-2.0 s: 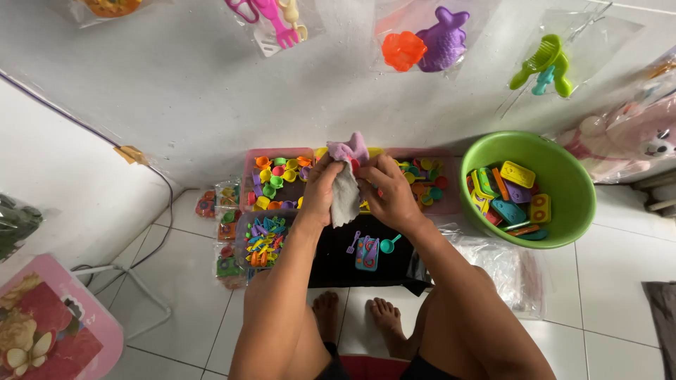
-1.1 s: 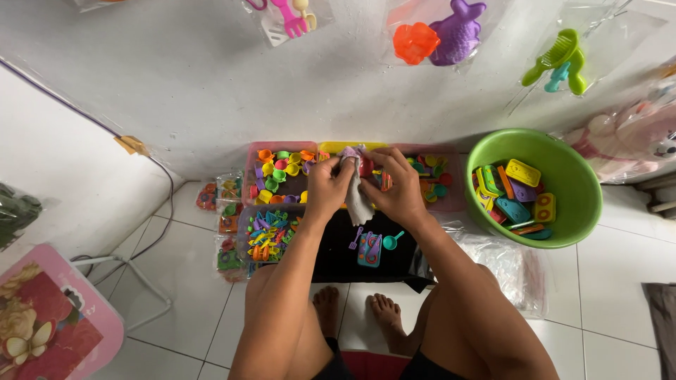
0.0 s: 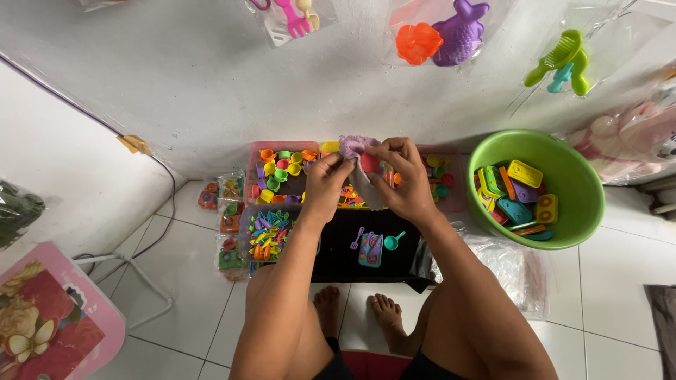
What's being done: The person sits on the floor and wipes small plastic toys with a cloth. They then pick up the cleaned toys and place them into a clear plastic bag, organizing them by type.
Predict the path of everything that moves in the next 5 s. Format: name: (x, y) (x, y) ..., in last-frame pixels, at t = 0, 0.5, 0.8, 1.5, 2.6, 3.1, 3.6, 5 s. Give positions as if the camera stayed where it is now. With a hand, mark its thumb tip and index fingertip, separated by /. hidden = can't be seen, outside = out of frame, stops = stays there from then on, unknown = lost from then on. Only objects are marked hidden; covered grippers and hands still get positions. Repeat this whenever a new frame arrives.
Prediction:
left hand: (354, 158)/(355, 171) (357, 158)/(356, 159) (356, 158)/(351, 166) (357, 157)/(358, 166) (349, 155)/(346, 154) (353, 156)/(355, 154) (354, 159)/(349, 154) (350, 156)/(348, 151)

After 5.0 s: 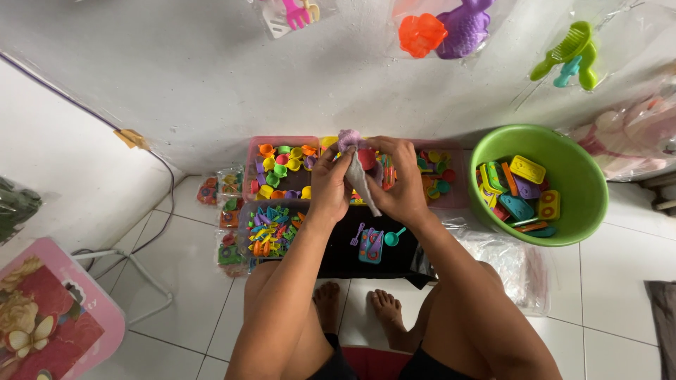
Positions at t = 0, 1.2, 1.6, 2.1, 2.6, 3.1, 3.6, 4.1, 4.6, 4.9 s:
purple and gray cloth: (355, 168) (357, 174) (363, 156) (359, 171) (349, 155) (362, 152) (357, 156) (354, 151) (348, 151) (346, 151)
left hand: (352, 151)/(349, 146) (357, 150)/(356, 151) (360, 155)/(365, 145) (355, 145)/(358, 145) (319, 144)/(340, 136) (372, 164)/(368, 170) (357, 147)/(358, 154) (356, 152)/(356, 157) (353, 149)/(353, 149) (350, 148)/(348, 148)
right hand: (358, 172)/(367, 142) (359, 171)/(359, 149) (369, 160)/(378, 139) (361, 167)/(367, 148) (367, 171)/(367, 146) (376, 164)/(379, 141) (367, 168)/(366, 165) (360, 171)/(364, 168) (360, 170)/(359, 167) (362, 169)/(358, 162)

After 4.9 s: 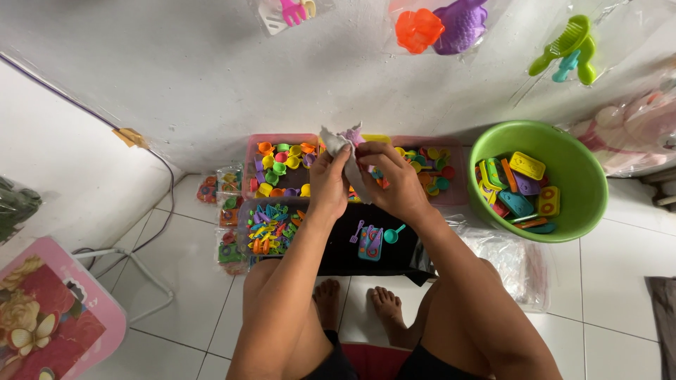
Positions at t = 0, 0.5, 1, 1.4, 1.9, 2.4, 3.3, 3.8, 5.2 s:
purple and gray cloth: (345, 150) (347, 149) (351, 145) (354, 162) (349, 145) (326, 142) (235, 167) (236, 168) (360, 158)
red toy cup: (357, 157) (356, 158) (357, 161) (360, 159) (359, 158) (380, 158) (360, 209) (353, 227) (353, 227)
left hand: (349, 147)/(348, 147) (344, 149)/(343, 147) (356, 146)/(354, 149) (352, 148)/(349, 149) (349, 153)/(350, 151) (298, 148)/(303, 138) (216, 166)/(210, 157) (207, 169)/(219, 158) (351, 154)/(367, 155)
right hand: (362, 168)/(358, 160) (362, 169)/(360, 168) (357, 172)/(357, 166) (367, 168)/(363, 168) (357, 177)/(357, 171) (384, 169)/(386, 169) (304, 220)/(305, 218) (291, 228)/(291, 227) (367, 175)/(360, 180)

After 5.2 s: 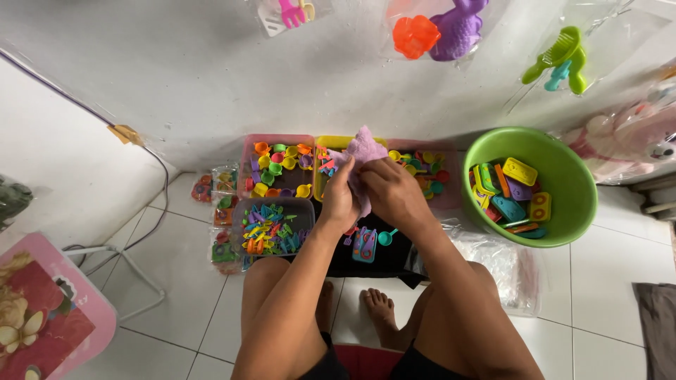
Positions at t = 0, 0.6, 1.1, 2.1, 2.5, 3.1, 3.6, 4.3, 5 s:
purple and gray cloth: (359, 158) (355, 155) (354, 155) (355, 159) (353, 155) (346, 156) (289, 162) (245, 170) (225, 175)
left hand: (350, 155)/(366, 155) (357, 159)/(366, 153) (347, 166)/(356, 161) (342, 152)/(358, 151) (346, 156)/(359, 158) (335, 153)/(350, 145) (258, 154)/(265, 140) (205, 163)/(217, 156) (187, 170)/(202, 162)
right hand: (366, 176)/(359, 181) (367, 168)/(359, 170) (357, 178)/(350, 183) (360, 170)/(351, 176) (356, 177)/(347, 179) (365, 166)/(359, 169) (357, 188)/(357, 186) (302, 228)/(308, 228) (292, 222)/(289, 213)

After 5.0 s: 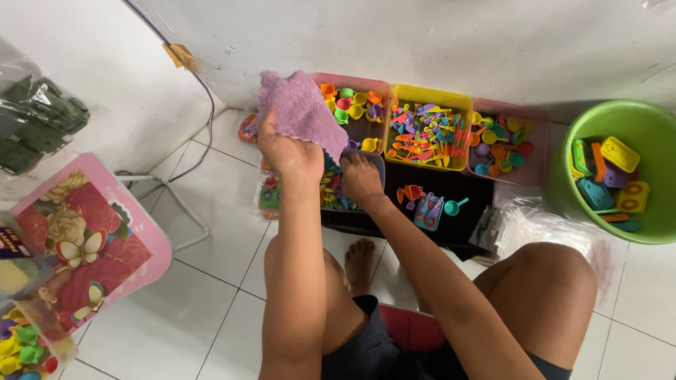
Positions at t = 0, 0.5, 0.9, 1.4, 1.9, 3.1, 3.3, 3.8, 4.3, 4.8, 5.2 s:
purple and gray cloth: (302, 112) (306, 108) (315, 110) (318, 110) (343, 111) (462, 114) (460, 114) (447, 113) (445, 116) (448, 115) (450, 119)
left hand: (265, 101)/(278, 94) (271, 100)/(284, 92) (277, 101)/(291, 93) (282, 100)/(295, 93) (318, 97)/(328, 93) (459, 99)/(471, 97) (448, 101)/(461, 98) (430, 97)/(451, 91) (427, 101)/(447, 96) (432, 103)/(452, 97) (435, 101)/(456, 94)
right hand: (348, 175)/(345, 165) (352, 178)/(353, 175) (354, 173)/(351, 173) (352, 180)/(347, 178) (413, 143)/(410, 134) (488, 115)/(473, 112) (472, 125)/(462, 123) (472, 127)/(473, 123) (467, 131)/(466, 128) (470, 130)/(468, 126) (480, 127)/(476, 125)

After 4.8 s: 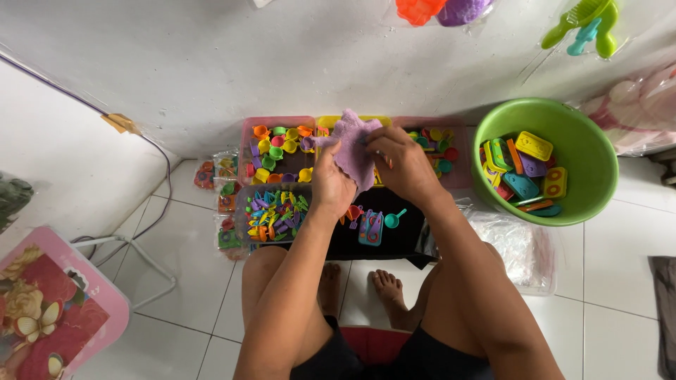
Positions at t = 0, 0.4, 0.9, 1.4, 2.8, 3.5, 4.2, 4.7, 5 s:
left hand: (334, 138)/(354, 130) (336, 136)/(356, 127) (339, 139)/(357, 130) (340, 137)/(359, 126) (350, 144)/(367, 134) (361, 148)/(377, 140) (354, 145)/(371, 135) stops

